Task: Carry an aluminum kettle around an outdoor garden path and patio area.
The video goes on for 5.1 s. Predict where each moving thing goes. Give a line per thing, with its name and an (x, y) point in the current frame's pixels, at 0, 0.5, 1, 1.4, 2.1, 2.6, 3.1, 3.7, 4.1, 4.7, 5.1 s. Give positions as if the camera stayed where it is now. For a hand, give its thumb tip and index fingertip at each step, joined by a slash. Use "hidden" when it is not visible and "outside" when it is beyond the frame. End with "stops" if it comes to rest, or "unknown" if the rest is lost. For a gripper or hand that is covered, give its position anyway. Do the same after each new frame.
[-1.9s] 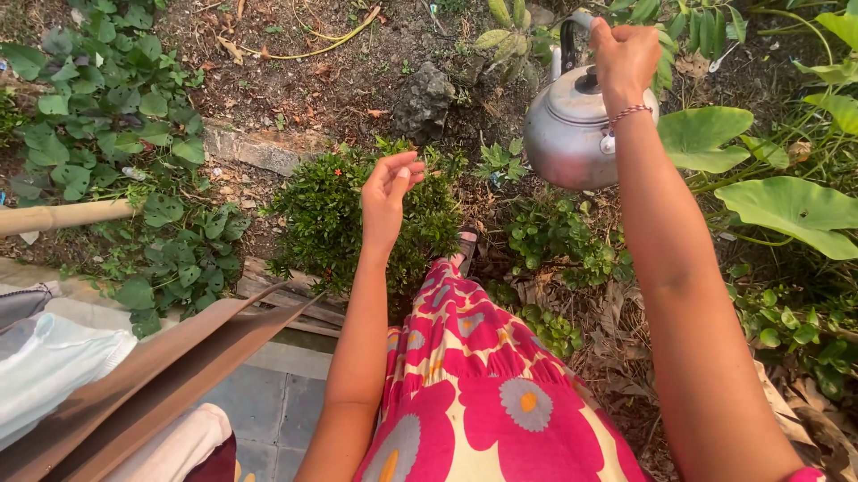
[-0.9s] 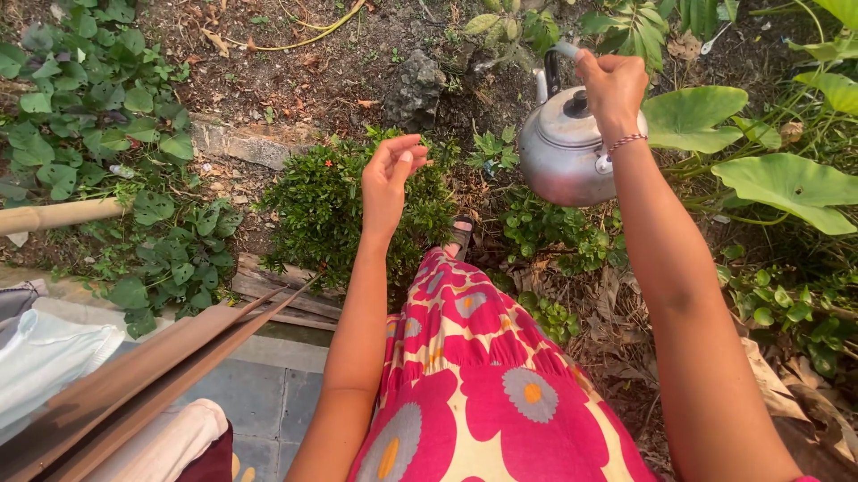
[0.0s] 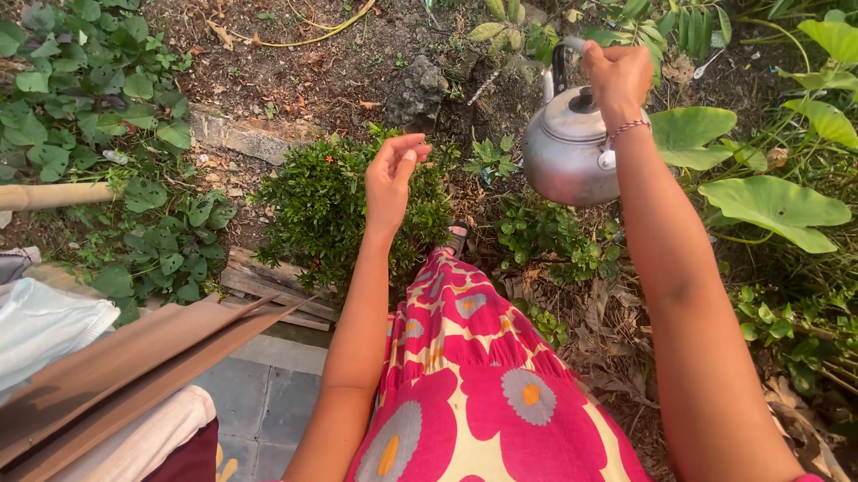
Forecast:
aluminum kettle: (578, 141) (571, 112) (562, 86) (563, 72) (568, 75) (532, 111) (452, 248) (502, 329) (603, 379) (650, 383) (642, 375)
left hand: (412, 151)/(422, 138) (401, 157)/(410, 141) (390, 159)/(397, 144) (377, 161)/(384, 147) (384, 164)/(392, 151) (399, 149)/(406, 128) (450, 197)/(423, 190) (530, 315)/(490, 316) (642, 375)/(601, 354) (704, 401)/(667, 367) (695, 389)/(664, 357)
right hand: (587, 43)/(591, 61) (580, 8)/(583, 28) outside outside outside (588, 43)/(574, 71) (500, 186)/(502, 207) (569, 316)/(553, 334) (653, 409)/(653, 392) (656, 409)/(681, 405) (678, 409)/(663, 395)

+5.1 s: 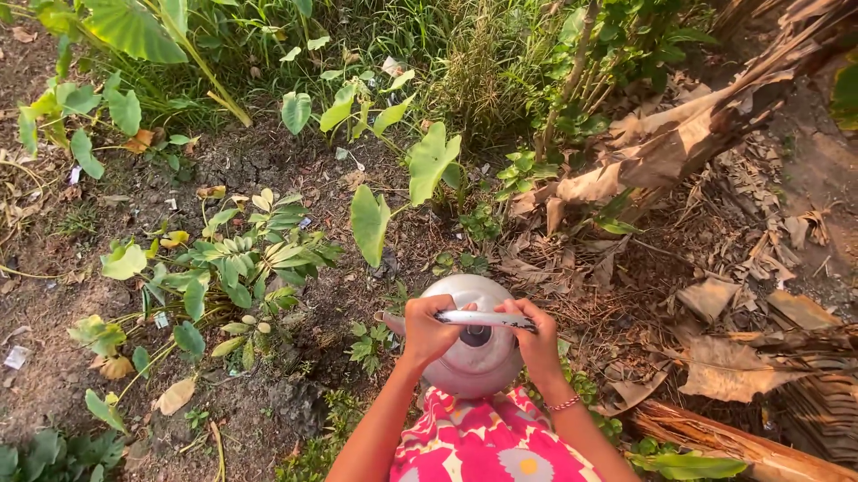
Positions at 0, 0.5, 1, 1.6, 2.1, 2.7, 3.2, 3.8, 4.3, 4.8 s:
aluminum kettle: (468, 336) (464, 346) (451, 350) (465, 356) (476, 360) (491, 360) (502, 373) (512, 391) (492, 408) (451, 424)
left hand: (475, 305)/(447, 322) (467, 314)/(443, 330) (451, 319)/(431, 338) (461, 326)/(441, 345) (469, 326)/(448, 350) (484, 334)/(466, 353) (507, 368)/(480, 379) (523, 386)/(496, 402) (504, 394)/(478, 415) (452, 404)/(432, 426)
right hand: (507, 307)/(498, 313) (496, 316)/(491, 325) (482, 320)/(479, 328) (489, 322)/(487, 332) (497, 321)/(497, 333) (514, 319)/(508, 328) (518, 319)/(512, 328) (523, 348)/(520, 345) (505, 389)/(499, 376) (466, 414)/(458, 403)

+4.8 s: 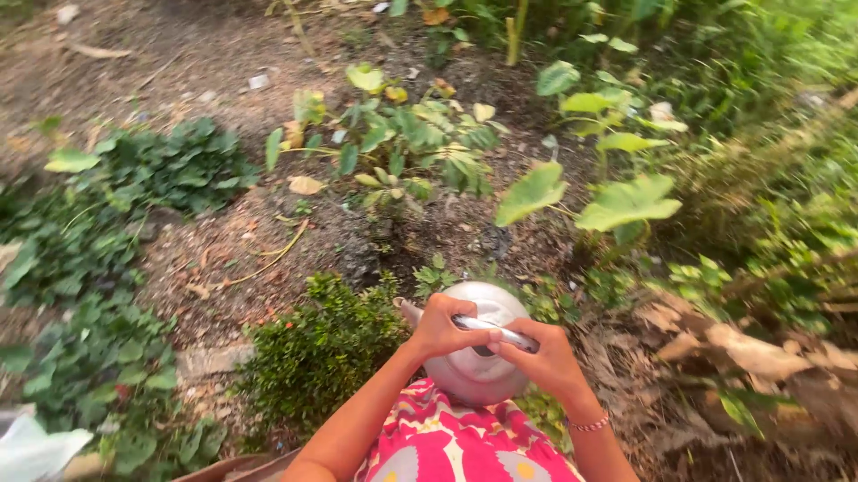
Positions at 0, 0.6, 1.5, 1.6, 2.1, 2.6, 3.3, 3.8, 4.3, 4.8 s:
aluminum kettle: (477, 344) (427, 311) (436, 339) (443, 337) (472, 321) (480, 326) (500, 338) (506, 375) (518, 378) (515, 378)
left hand: (493, 333)/(463, 333) (415, 279)/(411, 280) (288, 359)/(290, 349) (261, 376)/(264, 366) (205, 409)/(207, 400) (251, 406)/(254, 397) (306, 363)/(312, 357) (337, 351)/(343, 345) (344, 360)/(351, 355) (338, 367)/(344, 361)
right hand: (495, 349)/(495, 339) (440, 309)/(443, 302) (453, 309)/(457, 299) (457, 307)/(462, 294) (501, 290)/(506, 286) (518, 289)/(524, 287) (526, 309)/(531, 308) (490, 339)/(493, 328) (486, 340)/(491, 330) (481, 345)/(487, 335)

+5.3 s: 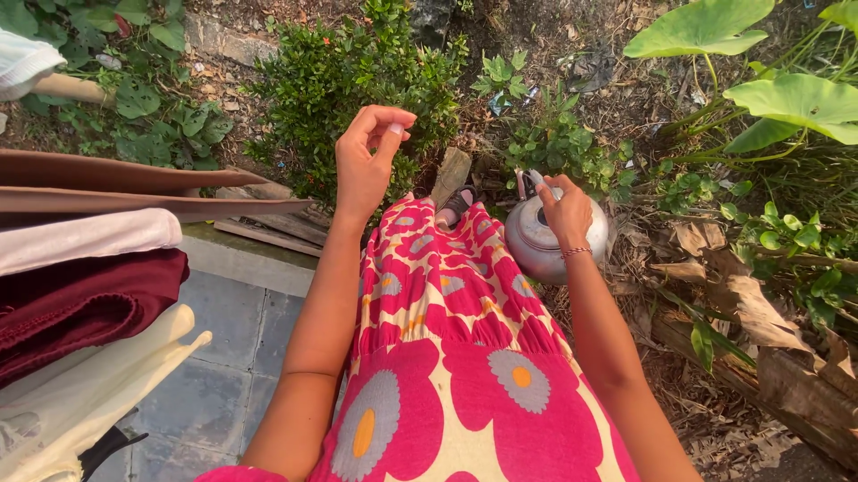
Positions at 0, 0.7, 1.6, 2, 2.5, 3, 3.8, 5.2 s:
aluminum kettle: (554, 232) (561, 233) (619, 249) (615, 255) (618, 258) (599, 300) (471, 411) (339, 458)
left hand: (399, 122)/(408, 118) (445, 120)/(455, 117) (678, 116)/(697, 112) (745, 146)/(755, 148) (779, 152)/(785, 160) (748, 264)/(824, 274) (584, 427)/(580, 438) outside
right hand: (539, 187)/(549, 180) (557, 192)/(566, 184) (656, 241)/(666, 235) (661, 262)/(667, 259) (664, 272)/(665, 271) (629, 332)/(629, 326) (474, 434)/(469, 432) outside

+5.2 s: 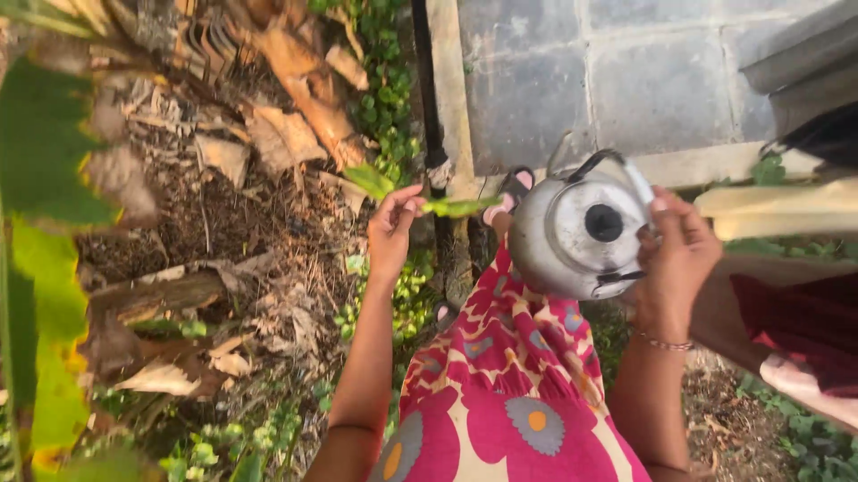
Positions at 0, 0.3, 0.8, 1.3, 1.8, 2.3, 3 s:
aluminum kettle: (581, 234) (588, 143) outside outside outside outside outside
left hand: (414, 203)/(420, 189) (464, 105)/(469, 95) outside outside outside outside outside
right hand: (661, 204)/(657, 194) (635, 109)/(639, 101) outside outside outside outside outside

